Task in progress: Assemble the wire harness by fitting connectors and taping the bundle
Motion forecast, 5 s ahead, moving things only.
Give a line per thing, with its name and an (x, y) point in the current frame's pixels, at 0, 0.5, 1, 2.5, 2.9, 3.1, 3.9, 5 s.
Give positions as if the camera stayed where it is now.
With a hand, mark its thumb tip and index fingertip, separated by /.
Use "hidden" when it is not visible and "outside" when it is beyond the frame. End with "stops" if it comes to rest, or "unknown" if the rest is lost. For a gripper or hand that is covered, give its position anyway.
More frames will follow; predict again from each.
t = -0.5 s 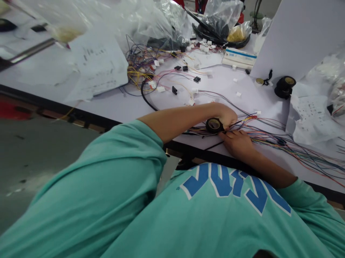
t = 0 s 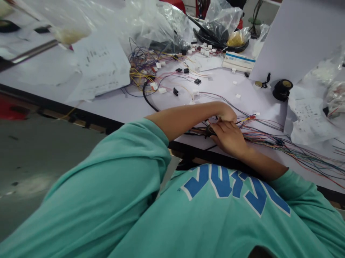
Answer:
multicolored wire harness with connectors: (232, 129) (227, 132) (229, 130) (223, 128) (223, 128) (224, 130) (225, 129) (220, 127)
black tape roll: (211, 130) (235, 134) hidden (269, 108) (265, 111) (266, 111) (261, 111) (261, 109)
left hand: (223, 128)/(225, 132) (226, 129)/(225, 133) (228, 130)/(226, 130) (223, 127)/(218, 130) (222, 127)/(220, 130) (221, 128)/(220, 130) (189, 130)/(190, 127) (187, 111)/(189, 113)
right hand: (213, 135)/(210, 127) (231, 144)/(231, 137) (231, 132)/(231, 128) (262, 110)/(260, 109) (258, 113)/(255, 109) (258, 113)/(255, 105) (258, 113)/(259, 107) (214, 121)/(217, 118)

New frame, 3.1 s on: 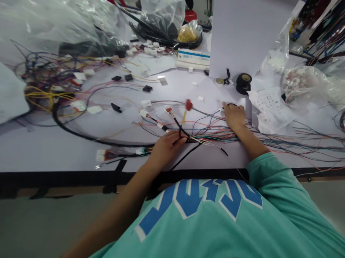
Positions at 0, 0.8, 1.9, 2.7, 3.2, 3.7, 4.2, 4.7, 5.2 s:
black tape roll: (232, 108) (227, 109) (224, 108) (224, 108) (224, 108) (215, 104) (205, 99) (195, 95) (188, 104)
left hand: (185, 138)/(186, 141) (145, 152)/(148, 147) (131, 131)/(133, 133) (125, 143)/(124, 142) (132, 137)/(128, 138) (128, 146)/(125, 150) (146, 171)/(145, 176) (140, 163)/(139, 165) (135, 157)/(135, 156)
right hand: (226, 110)/(222, 103) (225, 110)/(226, 103) (178, 131)/(182, 126) (186, 131)/(187, 128) (189, 156)/(176, 158) (217, 109)/(215, 112) (199, 97)/(194, 98) (190, 101)/(180, 99) (182, 137)/(182, 139)

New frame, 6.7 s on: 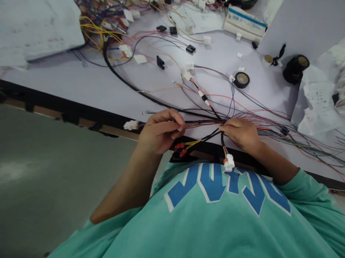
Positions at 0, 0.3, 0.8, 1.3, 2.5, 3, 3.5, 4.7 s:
left hand: (180, 127)/(181, 125) (187, 133)/(187, 131) (184, 125)/(185, 121) (184, 121)/(184, 118) (187, 128)/(188, 124) (188, 127)/(189, 126) (202, 150)/(196, 142) (182, 88)/(201, 119)
right hand: (222, 130)/(217, 131) (219, 134)/(214, 134) (251, 97)/(247, 96) (288, 70)/(300, 76) (306, 138)/(292, 144) (275, 97)/(278, 84) (285, 75)/(281, 86) (224, 129)/(218, 131)

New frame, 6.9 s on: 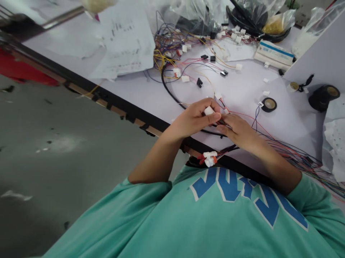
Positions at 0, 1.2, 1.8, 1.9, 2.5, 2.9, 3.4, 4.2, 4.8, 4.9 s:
multicolored wire harness with connectors: (234, 136) (237, 136) (239, 136) (239, 136) (242, 139) stops
left hand: (224, 115)/(218, 118) (230, 97)/(224, 108) (237, 99)/(228, 107) (236, 98)/(230, 103) (244, 124)/(238, 127) (248, 120)/(242, 129) (252, 128)/(246, 136) stops
right hand: (213, 125)/(211, 123) (222, 114)/(218, 123) (222, 119)/(223, 122) (222, 118)/(224, 122) (232, 113)/(233, 119) (242, 114)/(240, 119) (269, 118)/(252, 101) (265, 117)/(256, 102) (266, 113)/(255, 101) (266, 114)/(255, 102)

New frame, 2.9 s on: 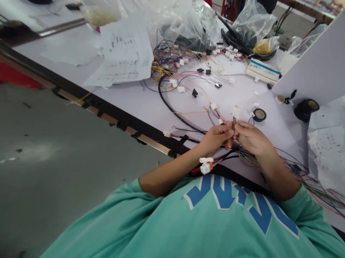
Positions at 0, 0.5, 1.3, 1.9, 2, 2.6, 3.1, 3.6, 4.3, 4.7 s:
black tape roll: (259, 115) (259, 115) (259, 115) (259, 115) (259, 115) (259, 115) (256, 116) (268, 120) (259, 122) (251, 140)
left hand: (240, 130)/(234, 138) (243, 137)/(238, 145) (243, 136)/(239, 143) (242, 137)/(238, 142) (243, 138)/(238, 142) (240, 136)/(232, 136) (238, 134)/(231, 134) stops
right hand: (233, 125)/(232, 129) (257, 129)/(242, 112) (254, 128)/(246, 114) (255, 124)/(246, 113) (255, 125)/(245, 113) (255, 119)/(244, 114) (255, 120)/(252, 113) (267, 125)/(259, 121) (265, 125)/(267, 124) (245, 131)/(241, 133)

